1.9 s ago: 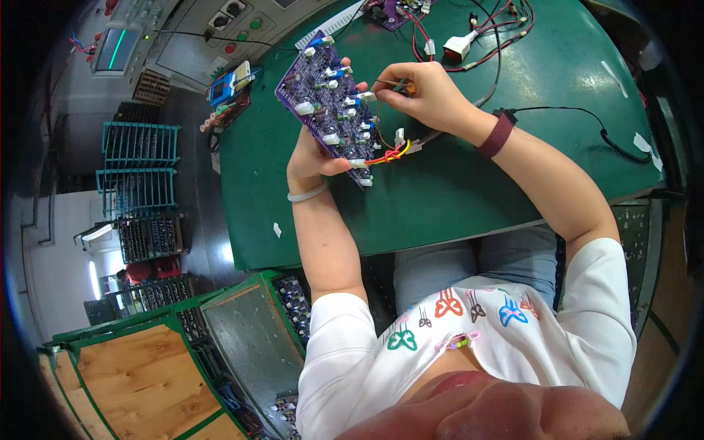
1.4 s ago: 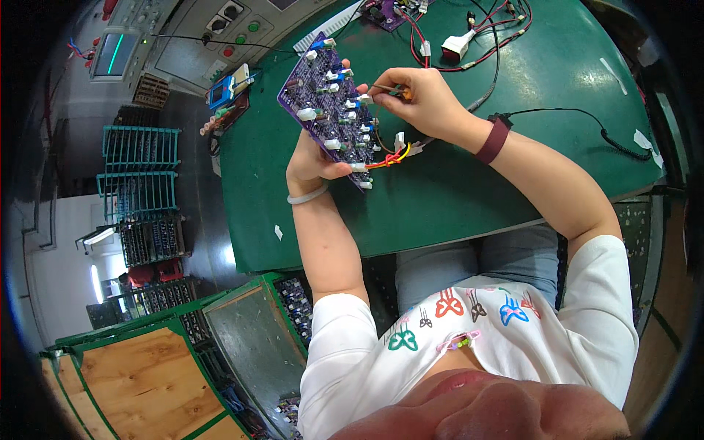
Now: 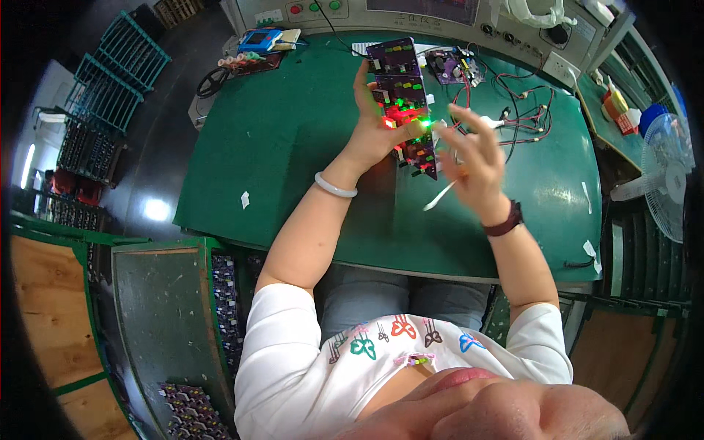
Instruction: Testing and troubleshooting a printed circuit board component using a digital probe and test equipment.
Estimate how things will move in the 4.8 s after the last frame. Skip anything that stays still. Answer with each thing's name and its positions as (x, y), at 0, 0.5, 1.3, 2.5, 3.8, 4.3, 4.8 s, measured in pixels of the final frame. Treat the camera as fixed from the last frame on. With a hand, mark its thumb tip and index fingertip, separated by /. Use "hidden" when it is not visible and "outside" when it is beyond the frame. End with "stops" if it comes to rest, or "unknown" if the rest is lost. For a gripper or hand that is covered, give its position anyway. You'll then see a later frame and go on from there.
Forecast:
small orange-handled screwdriver: (451, 185) (428, 180) (436, 174) (437, 141) (438, 139) (438, 139) hidden
left hand: (429, 129)/(365, 63) (417, 112)/(362, 58) (406, 103)/(365, 60) stops
right hand: (443, 143)/(443, 126) (421, 150)/(415, 139) (425, 145)/(432, 143) (440, 147)/(456, 150) stops

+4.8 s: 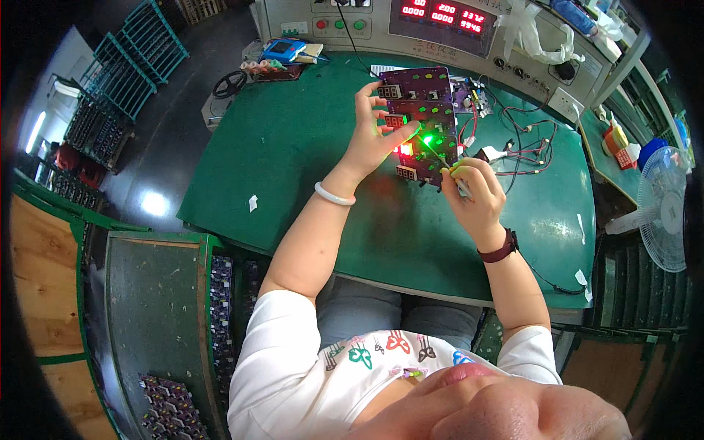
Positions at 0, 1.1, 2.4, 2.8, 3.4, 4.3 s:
small orange-handled screwdriver: hidden hidden (446, 164) (446, 165) (447, 166) (427, 303)

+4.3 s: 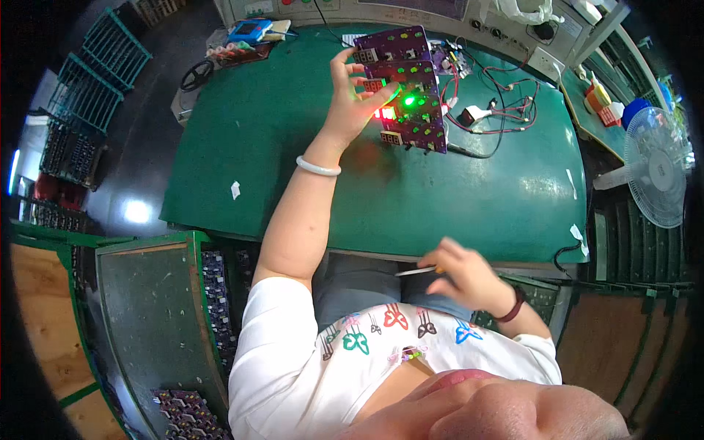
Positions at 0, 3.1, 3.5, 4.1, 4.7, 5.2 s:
purple circuit board panel: (404, 88) (403, 88) (404, 93) (390, 97) (378, 94) (379, 102)
small orange-handled screwdriver: (428, 269) hidden hidden (495, 132) (461, 109) (436, 165)
left hand: (396, 91)/(354, 51) (391, 88)/(355, 48) (387, 88)/(364, 45) (373, 76)/(370, 50) (372, 85)/(359, 55) (371, 98)/(367, 57)

